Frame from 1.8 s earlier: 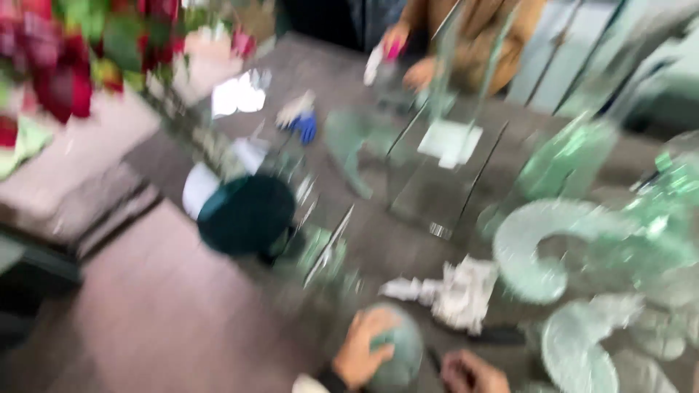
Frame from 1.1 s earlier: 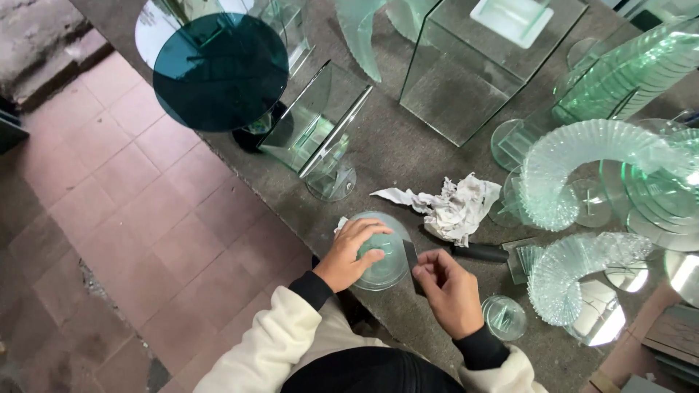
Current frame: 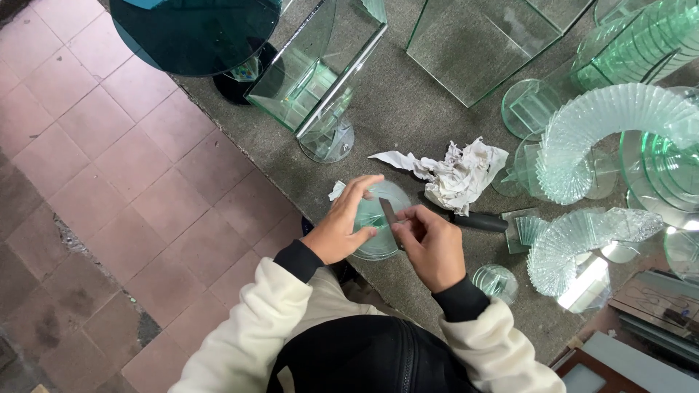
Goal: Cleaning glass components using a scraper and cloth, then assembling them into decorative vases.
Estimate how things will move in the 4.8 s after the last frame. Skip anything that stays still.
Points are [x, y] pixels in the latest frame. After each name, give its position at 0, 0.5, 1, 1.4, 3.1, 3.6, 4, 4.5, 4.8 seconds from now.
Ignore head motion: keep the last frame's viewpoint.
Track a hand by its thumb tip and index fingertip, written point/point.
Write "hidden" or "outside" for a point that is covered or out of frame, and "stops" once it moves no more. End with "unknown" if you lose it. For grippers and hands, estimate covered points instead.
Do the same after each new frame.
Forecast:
thin metal scraper blade: [392, 223] [372, 216] [441, 236] [429, 253] hidden hidden hidden [424, 249] [424, 249]
rounded vase of stacked glass discs: [374, 222] [372, 218] [376, 222] [376, 222] hidden hidden hidden [387, 219] [397, 195]
clear round glass disc: hidden hidden hidden hidden [655, 200] outside outside [638, 281] [600, 296]
left hand: [373, 232]/[384, 179] [369, 245]/[362, 166] [383, 229]/[373, 171] [382, 212]/[385, 191] unknown
right hand: [396, 227]/[400, 221] [381, 224]/[386, 225] [442, 241]/[447, 238] [427, 270]/[437, 255] [633, 211]/[679, 183] outside outside [692, 304]/[679, 284] [653, 322]/[639, 301]

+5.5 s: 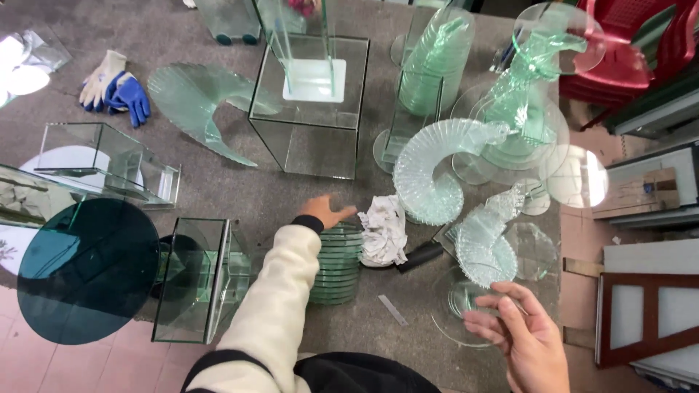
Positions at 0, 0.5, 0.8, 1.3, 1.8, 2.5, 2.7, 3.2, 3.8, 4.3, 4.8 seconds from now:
thin metal scraper blade: [393, 310] hidden hidden hidden hidden [345, 331] [324, 353] [312, 364] [315, 363] [319, 383] [334, 368]
rounded vase of stacked glass discs: [334, 262] [317, 259] stops
clear round glass disc: [472, 309] [371, 305] [318, 326] [270, 341] [261, 327] [283, 330] [281, 340] [280, 357] [279, 370] [259, 379] [302, 342]
left hand: [356, 209]/[332, 195] [337, 275]/[387, 264] [264, 306]/[328, 262] [190, 324]/[283, 264] [226, 333]/[276, 256] [246, 312]/[276, 280] [246, 328]/[278, 283] [249, 352]/[282, 298] [247, 368]/[275, 313] outside/[245, 316] [244, 322]/[310, 281]
right hand: [505, 301]/[493, 290] [377, 340]/[362, 320] [405, 302]/[406, 289] [399, 314]/[403, 308] [393, 313]/[394, 299] [350, 313]/[345, 303] [326, 325]/[324, 320] [318, 336]/[325, 342] [321, 333]/[326, 338] [328, 352]/[332, 352] [332, 347]/[344, 356]

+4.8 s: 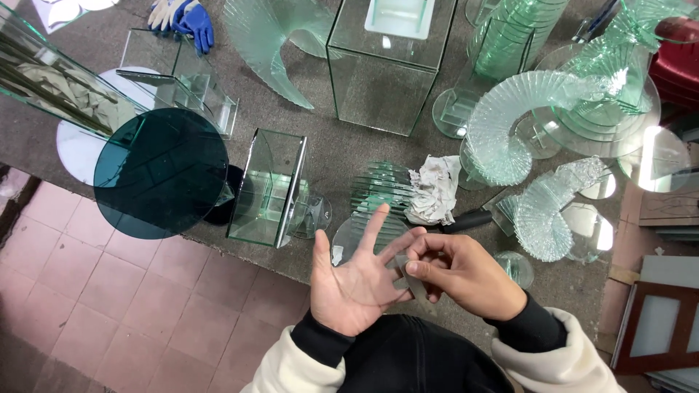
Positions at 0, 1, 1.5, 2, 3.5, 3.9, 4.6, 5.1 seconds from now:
thin metal scraper blade: [413, 279] [396, 280] [395, 282] [393, 285] [420, 257] [420, 260] [401, 274] [413, 262]
clear round glass disc: [374, 259] [374, 260] [379, 262] [381, 263] [392, 279] [392, 277] [388, 273] [388, 271]
left hand: [321, 230]/[386, 205] [362, 265]/[367, 217] [368, 266]/[368, 217] [375, 270]/[372, 220] [353, 251]/[389, 227] [354, 250]/[388, 226] [351, 245]/[387, 223] [351, 243]/[384, 223]
right hand: [405, 266]/[414, 278] [397, 258]/[407, 264] [395, 255]/[403, 264] [394, 258]/[403, 266] [412, 248]/[415, 258] [416, 248]/[419, 257] [400, 263]/[406, 268] [411, 243]/[418, 250]

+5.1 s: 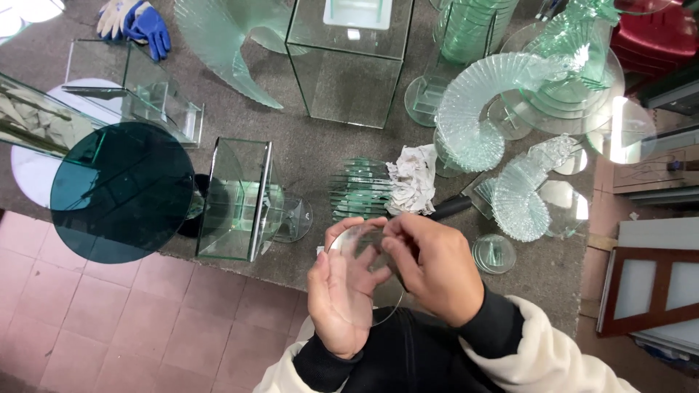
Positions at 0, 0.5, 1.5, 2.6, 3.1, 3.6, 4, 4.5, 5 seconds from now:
thin metal scraper blade: [392, 262] [402, 267] [396, 276] hidden hidden outside outside outside outside
clear round glass disc: [366, 276] [362, 275] [368, 270] hidden hidden outside outside outside outside
right hand: [388, 243]/[396, 249] [398, 242]/[394, 244] [394, 244]/[406, 261] unknown

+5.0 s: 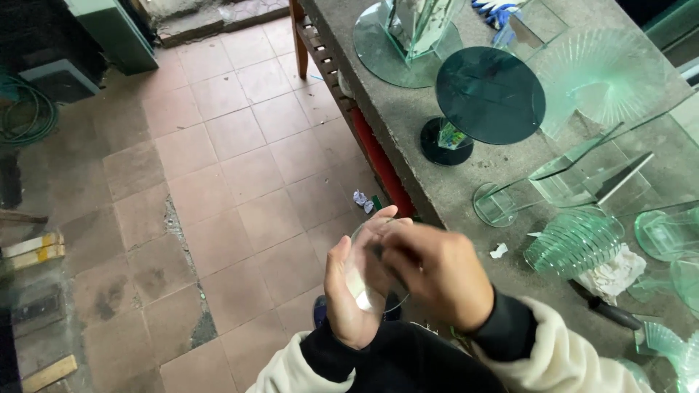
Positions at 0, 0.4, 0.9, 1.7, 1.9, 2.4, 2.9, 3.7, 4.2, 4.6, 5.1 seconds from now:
thin metal scraper blade: [391, 264] [408, 269] [437, 255] [444, 265] [441, 267] [429, 286] [434, 283] [437, 276] [440, 278] [436, 279] [443, 278]
clear round glass disc: [378, 266] [397, 273] [418, 279] [423, 288] [420, 289] [417, 288] [420, 288] [429, 286] [431, 287] stops
left hand: [346, 237]/[393, 210] [363, 245]/[409, 215] [384, 252]/[427, 226] [392, 258]/[436, 231] [389, 258]/[433, 233] [392, 258]/[434, 233] [392, 261]/[435, 238] [403, 257]/[449, 230] [396, 247]/[455, 233] [394, 246]/[453, 234] [400, 253]/[458, 238]
right hand: [390, 245]/[390, 250] [409, 252]/[407, 253] [426, 261]/[431, 266] [434, 264]/[429, 265] [433, 266]/[432, 267] [434, 273]/[434, 276] [439, 273]/[443, 280] [443, 270]/[447, 273] [447, 265]/[447, 267] [446, 270]/[445, 272] [447, 278]/[444, 276]

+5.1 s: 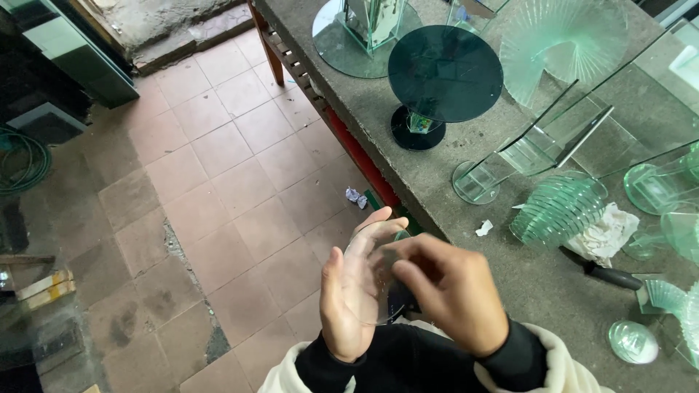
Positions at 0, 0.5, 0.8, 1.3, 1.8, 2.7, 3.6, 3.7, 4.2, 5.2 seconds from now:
thin metal scraper blade: [394, 265] [392, 297] [391, 297] [392, 300] [392, 296] [398, 285] [396, 282] [407, 264] [394, 270] [450, 253]
left hand: [335, 248]/[400, 224] [337, 277]/[378, 224] [340, 277]/[381, 225] [349, 285]/[381, 223] [349, 284]/[378, 226] [348, 262]/[387, 234] [349, 251]/[388, 221] [348, 250]/[387, 219] [349, 244]/[389, 217] [351, 240]/[386, 224]
right hand: [398, 265]/[396, 263] [396, 274]/[408, 290] [395, 273]/[406, 288] [394, 275]/[409, 291] [397, 270]/[400, 279] [399, 274]/[403, 278] [396, 263]/[397, 266] [399, 256]/[402, 262] [393, 261]/[397, 267] [437, 265]/[440, 249]

